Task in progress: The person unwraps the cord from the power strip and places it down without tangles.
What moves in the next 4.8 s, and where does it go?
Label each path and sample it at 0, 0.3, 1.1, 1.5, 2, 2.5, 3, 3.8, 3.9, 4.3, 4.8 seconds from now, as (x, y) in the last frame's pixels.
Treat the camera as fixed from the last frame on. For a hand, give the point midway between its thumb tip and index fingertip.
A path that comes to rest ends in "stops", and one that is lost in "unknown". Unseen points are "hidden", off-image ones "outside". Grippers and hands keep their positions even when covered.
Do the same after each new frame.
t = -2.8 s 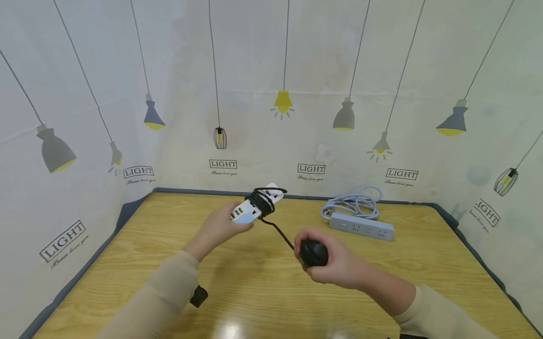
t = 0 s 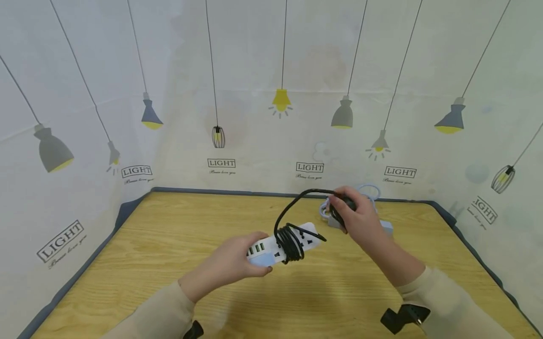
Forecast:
white power strip with black cord: (284, 245) (282, 243) (262, 222) (252, 209) (242, 199) (238, 195) (242, 194) (249, 201) stops
left hand: (272, 249) (270, 249) (255, 231) (246, 220) (237, 211) (233, 206) (237, 207) (244, 212) stops
right hand: (326, 197) (322, 203) (320, 234) (317, 256) (318, 273) (326, 277) (333, 262) (340, 249) (341, 246) (348, 238) (354, 230)

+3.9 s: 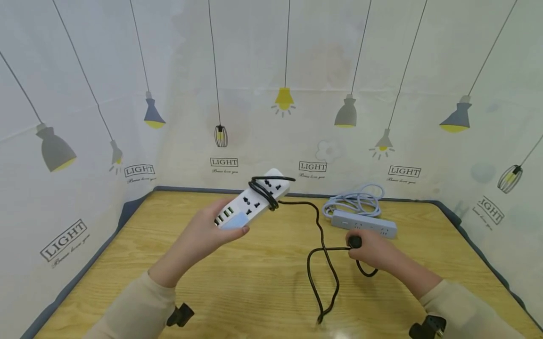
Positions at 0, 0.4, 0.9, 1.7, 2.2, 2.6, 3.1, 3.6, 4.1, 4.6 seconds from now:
white power strip with black cord: (252, 201) (250, 200) (249, 199) (254, 203) (254, 203) (256, 202) (264, 204) (283, 220) (290, 237) (286, 247)
left hand: (247, 212) (246, 211) (244, 210) (248, 214) (249, 214) (250, 212) (257, 217) (273, 233) (277, 248) (273, 253)
right hand: (345, 246) (351, 238) (358, 230) (360, 220) (375, 219) (371, 206) (320, 213) (295, 194) (289, 211) (300, 203)

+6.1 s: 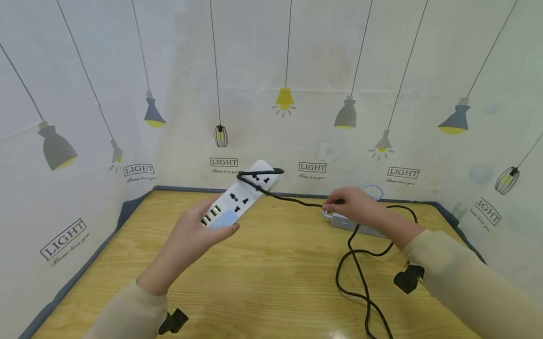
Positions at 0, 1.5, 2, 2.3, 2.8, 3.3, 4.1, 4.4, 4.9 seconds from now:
white power strip with black cord: (240, 196) (290, 274) (260, 231) (260, 224) (239, 195) (214, 172) (238, 196) (247, 222) (244, 234)
left hand: (237, 209) (278, 273) (254, 239) (252, 231) (234, 206) (214, 183) (234, 208) (241, 230) (237, 240)
right hand: (321, 208) (361, 153) (371, 181) (353, 216) (326, 239) (325, 204) (335, 174) (346, 150) (352, 141)

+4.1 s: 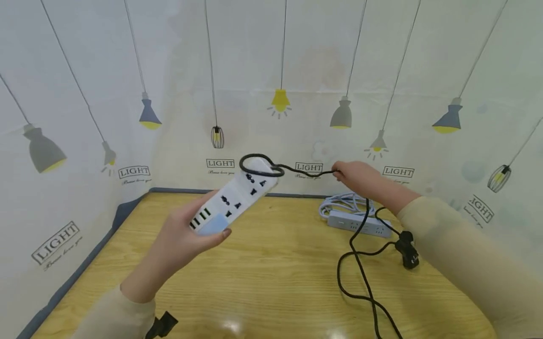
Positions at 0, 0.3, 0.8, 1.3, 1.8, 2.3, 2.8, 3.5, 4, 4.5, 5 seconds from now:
white power strip with black cord: (234, 198) (243, 223) (241, 235) (229, 222) (231, 218) (233, 217) (234, 217) (234, 218) (236, 220) (240, 223) (241, 226)
left hand: (230, 209) (238, 231) (234, 241) (225, 231) (227, 228) (230, 228) (230, 227) (230, 227) (233, 229) (236, 232) (238, 234)
right hand: (331, 174) (342, 150) (348, 142) (350, 145) (370, 155) (394, 162) (410, 181) (413, 213) (408, 223) (396, 227) (398, 251)

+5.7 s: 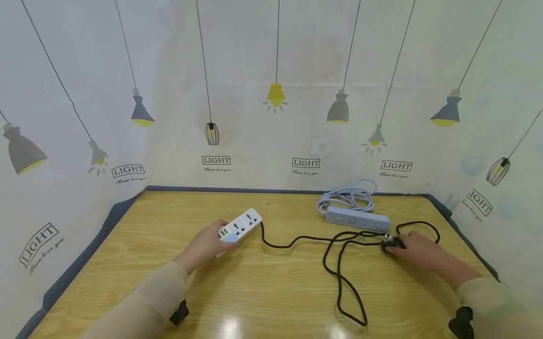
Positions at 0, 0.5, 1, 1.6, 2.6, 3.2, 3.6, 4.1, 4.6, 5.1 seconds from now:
white power strip with black cord: (238, 227) (236, 231) (230, 233) (230, 232) (230, 234) (229, 230) (227, 221) (226, 209) (217, 205) hidden
left hand: (236, 232) (230, 238) (226, 243) (226, 242) (226, 242) (226, 237) (223, 226) (222, 215) (215, 211) unknown
right hand: (386, 240) (378, 252) (355, 252) (330, 256) (276, 250) (256, 247) (252, 238) (251, 224) (259, 213) unknown

